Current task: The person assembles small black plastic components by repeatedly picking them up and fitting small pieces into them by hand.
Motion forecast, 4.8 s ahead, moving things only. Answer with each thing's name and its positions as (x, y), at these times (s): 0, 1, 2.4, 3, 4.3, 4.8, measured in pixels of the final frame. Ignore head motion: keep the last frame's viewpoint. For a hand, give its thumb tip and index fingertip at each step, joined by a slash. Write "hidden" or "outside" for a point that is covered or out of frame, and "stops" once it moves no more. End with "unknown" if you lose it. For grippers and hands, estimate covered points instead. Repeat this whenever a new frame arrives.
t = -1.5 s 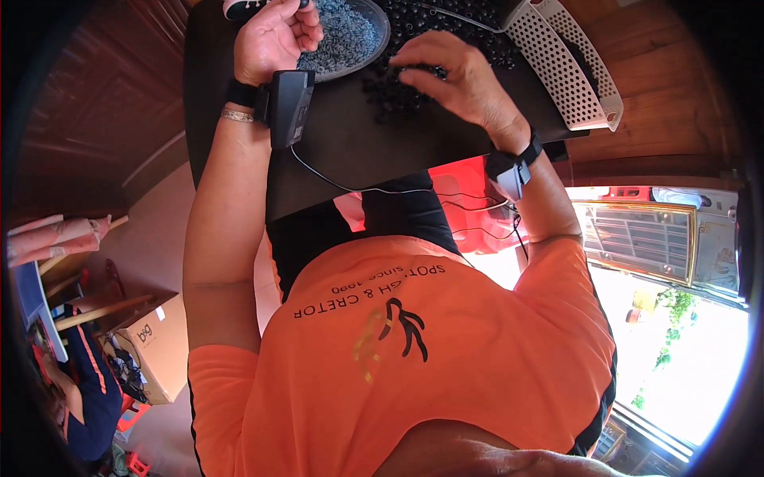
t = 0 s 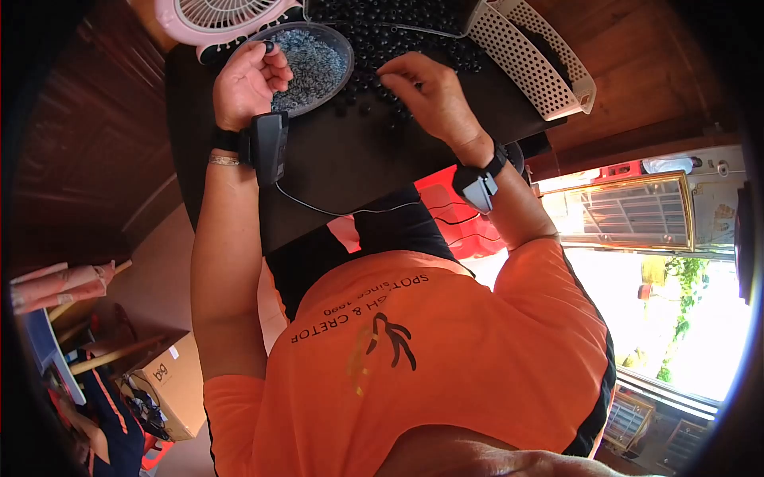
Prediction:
small black plastic shell: (269, 47) (331, 59) (330, 60) (329, 61) hidden hidden
small black plastic cap: (380, 75) (338, 50) (333, 54) (331, 56) hidden hidden
left hand: (256, 46)/(270, 50) (320, 56)/(333, 64) (317, 54)/(332, 62) (317, 59)/(333, 64) (320, 58)/(335, 65) (304, 58)/(316, 62)
right hand: (391, 83)/(390, 76) (344, 40)/(339, 45) (340, 54)/(337, 46) (338, 60)/(339, 47) (369, 54)/(371, 38) (497, 34)/(497, 23)

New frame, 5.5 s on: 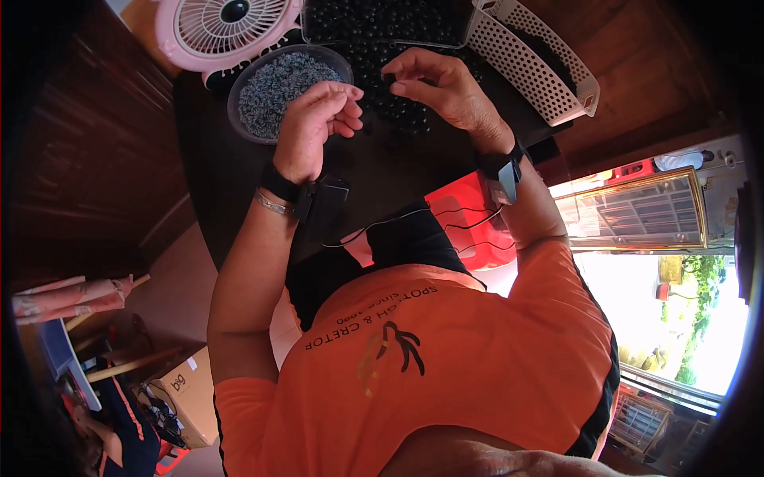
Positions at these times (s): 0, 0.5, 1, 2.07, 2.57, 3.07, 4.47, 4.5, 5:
small black plastic shell: (389, 79) (336, 89) (264, 73) (259, 76) (261, 79) hidden (301, 82) stops
left hand: (336, 91)/(354, 93) (322, 86)/(342, 85) (256, 74)/(270, 73) (251, 80)/(258, 75) (253, 81)/(260, 79) unknown
right hand: (396, 88)/(387, 74) (343, 98)/(333, 79) (327, 88)/(322, 75) (316, 86)/(318, 83) (311, 104)/(313, 92) (314, 90)/(314, 83) (309, 65)/(306, 66) (310, 63)/(307, 65) (304, 69)/(301, 67)

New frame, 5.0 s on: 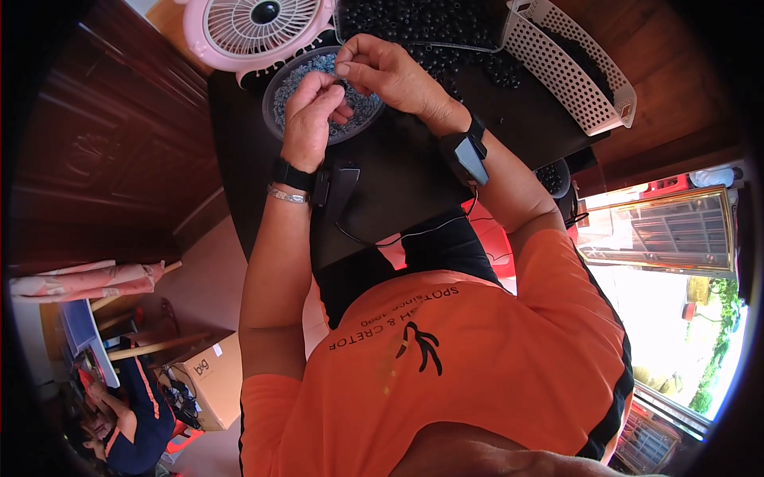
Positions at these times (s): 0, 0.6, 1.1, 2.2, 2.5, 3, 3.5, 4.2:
small black plastic shell: (340, 85) (343, 80) (345, 77) (347, 83) (353, 85) (353, 88) (361, 88) (366, 91)
tiny blue plastic insert: (338, 76) (342, 76) (345, 77) (348, 81) (354, 85) (353, 87) (361, 87) hidden
small black plastic cap: hidden hidden hidden (415, 94) (391, 84) (365, 89) (372, 82) (366, 85)
left hand: (339, 85)/(345, 87) (321, 82)/(337, 79) (326, 77)/(344, 76) (334, 82)/(348, 85) (340, 84)/(355, 86) (339, 87)/(354, 87) (346, 88)/(362, 88) (359, 89)/(367, 91)
right hand: (339, 71)/(337, 69) (332, 80)/(335, 77) (390, 73)/(378, 51) (424, 96)/(410, 87) (399, 83)/(385, 75) (374, 92)/(358, 80) (380, 76)/(370, 75) (371, 83)/(369, 84)

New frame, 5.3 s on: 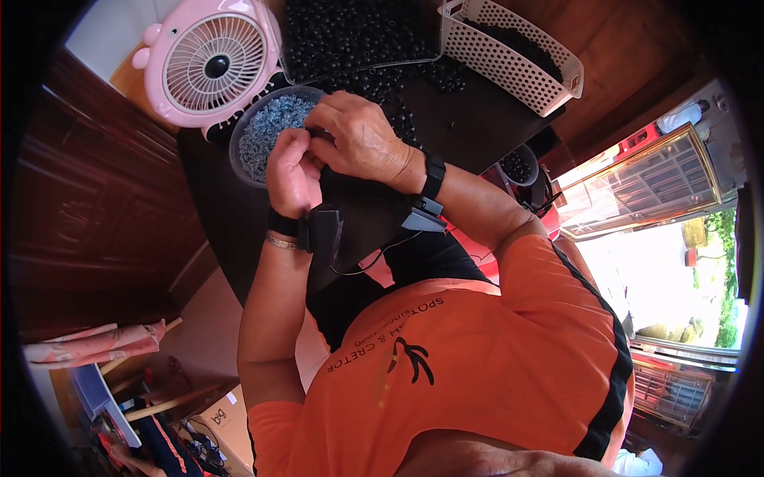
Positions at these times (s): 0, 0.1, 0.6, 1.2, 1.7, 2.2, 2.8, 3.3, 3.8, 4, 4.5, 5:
small black plastic shell: hidden hidden hidden hidden hidden (335, 130) (331, 135) (257, 128) (261, 128) (263, 128) (265, 127) (281, 126)
right hand: (319, 141)/(314, 127) (320, 143)/(315, 129) outside (422, 109)/(414, 100) (401, 111)/(396, 96) (346, 139)/(342, 121) (332, 146)/(335, 124) (318, 122)/(316, 115) (317, 126)/(313, 121) (320, 127)/(317, 124) (299, 116)/(295, 111) (299, 112)/(289, 111)

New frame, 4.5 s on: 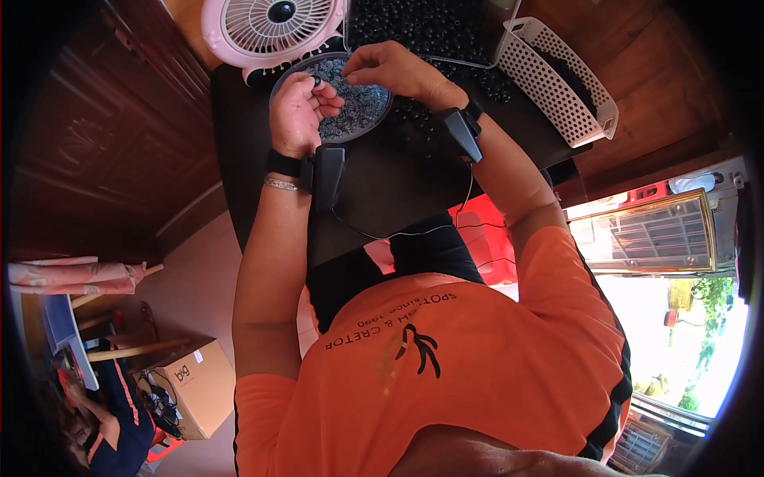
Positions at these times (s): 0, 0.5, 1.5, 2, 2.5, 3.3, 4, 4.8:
small black plastic shell: (316, 81) (334, 84) (358, 89) (347, 87) (337, 84) (369, 95) (389, 107) (382, 103)
tiny blue plastic insert: (345, 78) (349, 76) (356, 82) (346, 82) (337, 83) (371, 94) (390, 105) hidden
left hand: (307, 81)/(315, 81) (324, 81)/(335, 82) (348, 84)/(358, 88) (333, 87)/(348, 84) (326, 83)/(341, 85) (358, 91)/(371, 97) (380, 102)/(391, 110) (375, 98)/(383, 103)
right hand: (351, 81)/(346, 75) (356, 75)/(345, 72) (360, 84)/(354, 80) (355, 94)/(354, 82) (458, 92)/(456, 84) (470, 111)/(464, 107) (404, 99)/(394, 95) (390, 96)/(387, 89)

